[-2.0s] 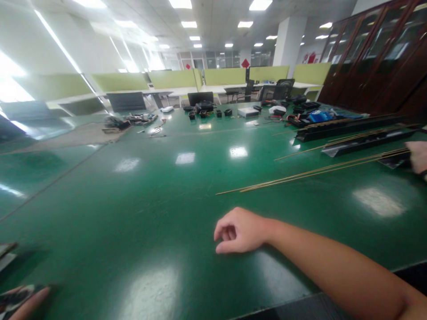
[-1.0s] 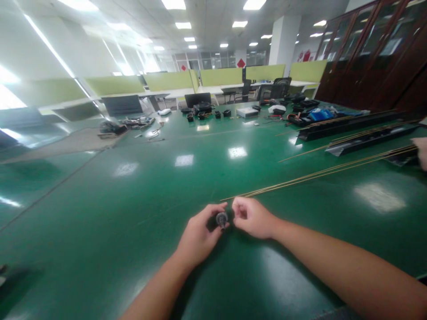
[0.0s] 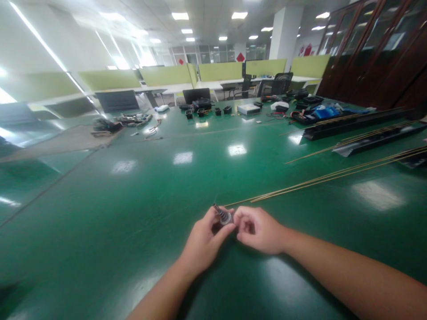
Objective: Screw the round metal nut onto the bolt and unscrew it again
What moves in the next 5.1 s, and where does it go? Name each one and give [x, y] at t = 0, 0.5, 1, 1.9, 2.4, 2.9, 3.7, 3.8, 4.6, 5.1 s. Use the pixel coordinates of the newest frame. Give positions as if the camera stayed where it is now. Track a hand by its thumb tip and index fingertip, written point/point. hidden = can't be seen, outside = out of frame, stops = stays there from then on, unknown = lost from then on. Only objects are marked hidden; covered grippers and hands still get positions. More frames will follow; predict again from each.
metal bolt with round nut: [224, 216] [223, 216] [227, 219] [229, 225] stops
left hand: [233, 223]/[231, 215] [231, 222]/[229, 212] [231, 227]/[230, 216] [231, 230]/[227, 223] [231, 230]/[228, 223] [230, 230]/[228, 224] stops
right hand: [240, 239]/[237, 230] [237, 236]/[233, 226] [241, 227]/[235, 216] [241, 227]/[234, 221] [240, 231]/[232, 224] [236, 233]/[231, 227] [237, 233]/[232, 228] stops

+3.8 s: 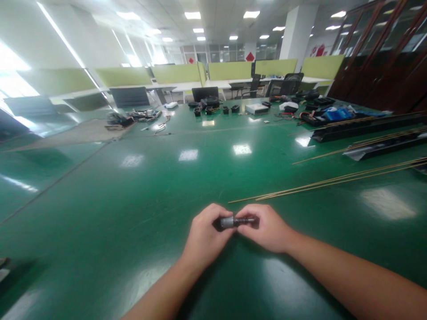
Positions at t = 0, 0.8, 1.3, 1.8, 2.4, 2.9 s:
metal bolt with round nut: [234, 221] [233, 222] [233, 222] [231, 222] [229, 220] [225, 217]
left hand: [232, 225]/[231, 220] [232, 225]/[231, 221] [233, 225]/[232, 222] [231, 225]/[230, 220] [230, 224]/[228, 219] [226, 222]/[224, 215]

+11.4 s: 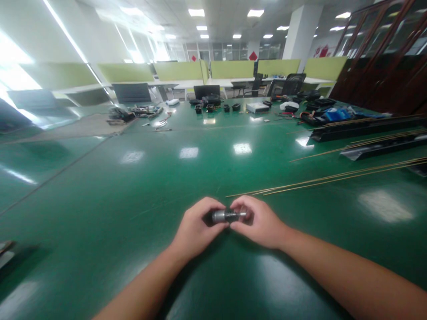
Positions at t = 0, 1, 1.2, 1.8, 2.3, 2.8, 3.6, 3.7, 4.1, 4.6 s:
metal bolt with round nut: [225, 216] [222, 207] [223, 210] [226, 214] [228, 215] [228, 214] [227, 213] [226, 213] [225, 211] [223, 209]
left hand: [225, 221]/[225, 212] [224, 214]/[224, 206] [226, 218]/[223, 208] [229, 223]/[226, 210] [230, 223]/[228, 211] [230, 222]/[228, 210] [228, 220]/[226, 209] [228, 220]/[227, 209] [226, 219]/[224, 207] [222, 215]/[221, 203]
right hand: [234, 227]/[232, 211] [235, 223]/[230, 207] [236, 223]/[230, 205] [236, 221]/[230, 210] [236, 220]/[232, 216] [236, 220]/[233, 217] [235, 219]/[235, 215] [236, 218]/[235, 215] [236, 215]/[236, 214] [238, 212]/[237, 211]

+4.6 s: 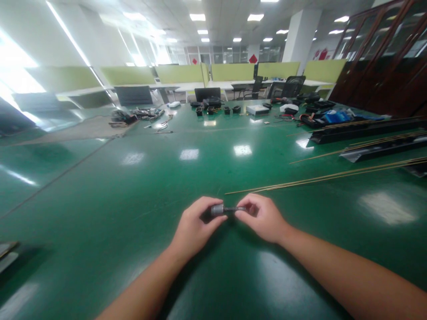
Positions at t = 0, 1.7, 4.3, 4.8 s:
metal bolt with round nut: [223, 210] outside outside [85, 263]
left hand: [223, 216]/[222, 204] [143, 262]/[142, 249] unknown
right hand: [238, 213]/[238, 212] [229, 226]/[231, 228] [229, 248]/[231, 242] [229, 249]/[231, 243]

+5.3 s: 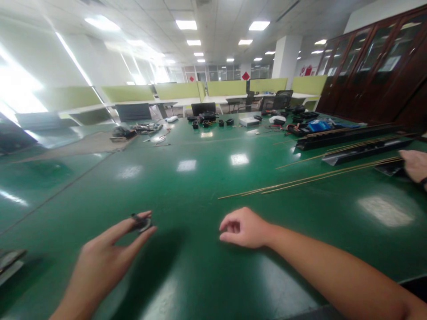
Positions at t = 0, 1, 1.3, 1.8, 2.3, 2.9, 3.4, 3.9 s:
metal bolt with round nut: [142, 223] [220, 219] [220, 219] [219, 212] [220, 212] [222, 213] stops
left hand: [166, 227]/[161, 212] [226, 222]/[228, 215] [227, 221]/[228, 214] [226, 219]/[223, 208] [227, 218]/[222, 210] [222, 217]/[223, 209] stops
right hand: [221, 239]/[221, 233] [228, 225]/[225, 222] [228, 225]/[223, 220] [227, 225]/[223, 222] [227, 224]/[223, 218] [229, 222]/[223, 215] [234, 217]/[226, 200] [231, 222]/[225, 213]

